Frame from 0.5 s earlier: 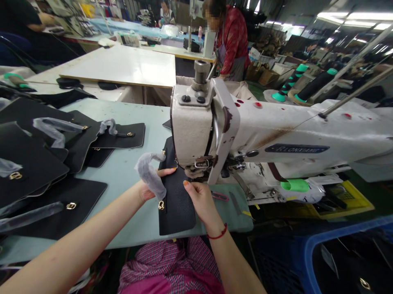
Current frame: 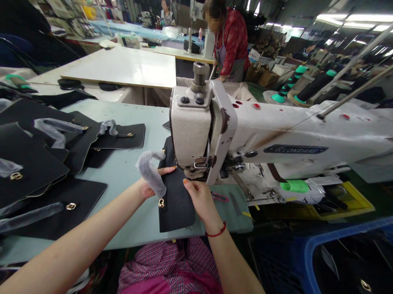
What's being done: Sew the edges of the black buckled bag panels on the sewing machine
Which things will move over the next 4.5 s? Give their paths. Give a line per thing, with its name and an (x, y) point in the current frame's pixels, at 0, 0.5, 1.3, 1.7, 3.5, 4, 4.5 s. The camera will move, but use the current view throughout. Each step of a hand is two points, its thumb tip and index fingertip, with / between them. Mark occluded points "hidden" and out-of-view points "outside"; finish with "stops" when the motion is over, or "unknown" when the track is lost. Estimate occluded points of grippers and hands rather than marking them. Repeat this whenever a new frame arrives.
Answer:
left hand: (176, 171)/(182, 168) (177, 174)/(180, 168) (180, 185)/(181, 177) (180, 186)/(180, 178) unknown
right hand: (186, 181)/(192, 195) (187, 185)/(192, 198) (200, 179)/(202, 186) (200, 179)/(202, 185) (191, 187)/(190, 200) (192, 199)/(182, 198) (191, 213)/(183, 207)

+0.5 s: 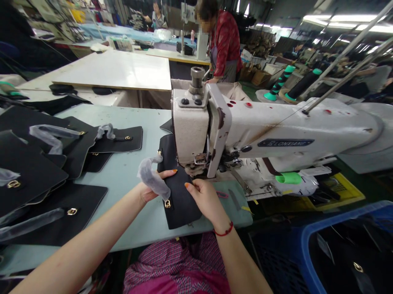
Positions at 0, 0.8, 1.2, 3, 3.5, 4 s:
left hand: (177, 174)/(180, 168) (180, 184)/(181, 177) (180, 185)/(180, 177) unknown
right hand: (187, 183)/(193, 195) (199, 177)/(202, 183) (199, 177)/(202, 183) (191, 185)/(191, 198) (193, 196)/(183, 196) (193, 209)/(184, 204)

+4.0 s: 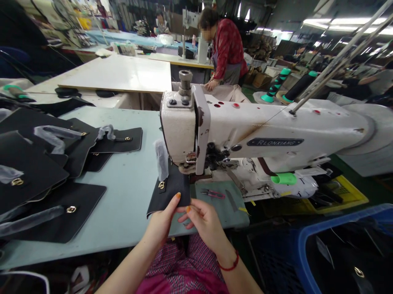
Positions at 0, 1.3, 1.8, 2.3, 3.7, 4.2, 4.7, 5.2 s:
black buckled bag panel with wrapped handle: (171, 185) (171, 183) (170, 184) (166, 175) (157, 167) (153, 179) (148, 191) (150, 190)
left hand: (177, 197)/(176, 192) (180, 199)/(174, 216) unknown
right hand: (187, 207)/(179, 203) (187, 198)/(183, 211) (188, 197)/(185, 211) (187, 185)/(184, 198) (181, 194)/(177, 209) (185, 198)/(183, 215) (191, 184)/(187, 194) (180, 182)/(185, 197)

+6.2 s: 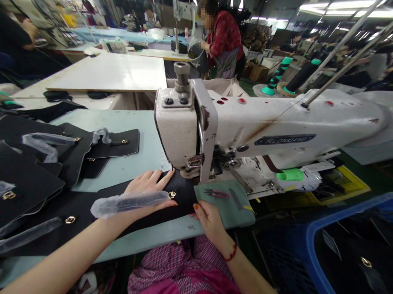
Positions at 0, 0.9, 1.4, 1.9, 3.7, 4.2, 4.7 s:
black buckled bag panel with wrapped handle: (138, 204) (135, 203) (139, 189) (138, 182) hidden (136, 227) (138, 226)
left hand: (176, 201)/(172, 173) (172, 183)/(173, 176) unknown
right hand: (195, 205)/(196, 218) (192, 193)/(191, 211) (189, 182)/(189, 200) (188, 177)/(183, 188) (190, 200)/(185, 215) (188, 186)/(179, 192) (175, 184)/(176, 197)

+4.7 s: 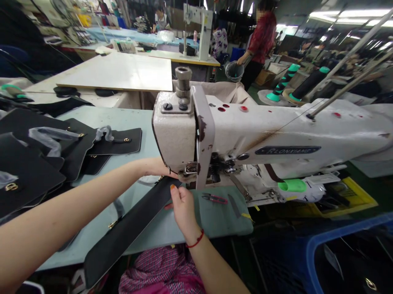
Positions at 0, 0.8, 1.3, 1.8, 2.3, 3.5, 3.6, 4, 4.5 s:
black buckled bag panel with wrapped handle: (132, 227) (182, 246) (184, 239) (180, 232) (178, 241) (155, 241) (155, 240) (140, 165) (147, 160)
black buckled bag panel with wrapped handle: (47, 220) (47, 220) (47, 220) (47, 220) (47, 220) (47, 220) (47, 220) (47, 220) (124, 215)
right hand: (172, 186)/(173, 200) (184, 192)/(193, 204) (184, 194)/(195, 206) (192, 221)/(202, 237) unknown

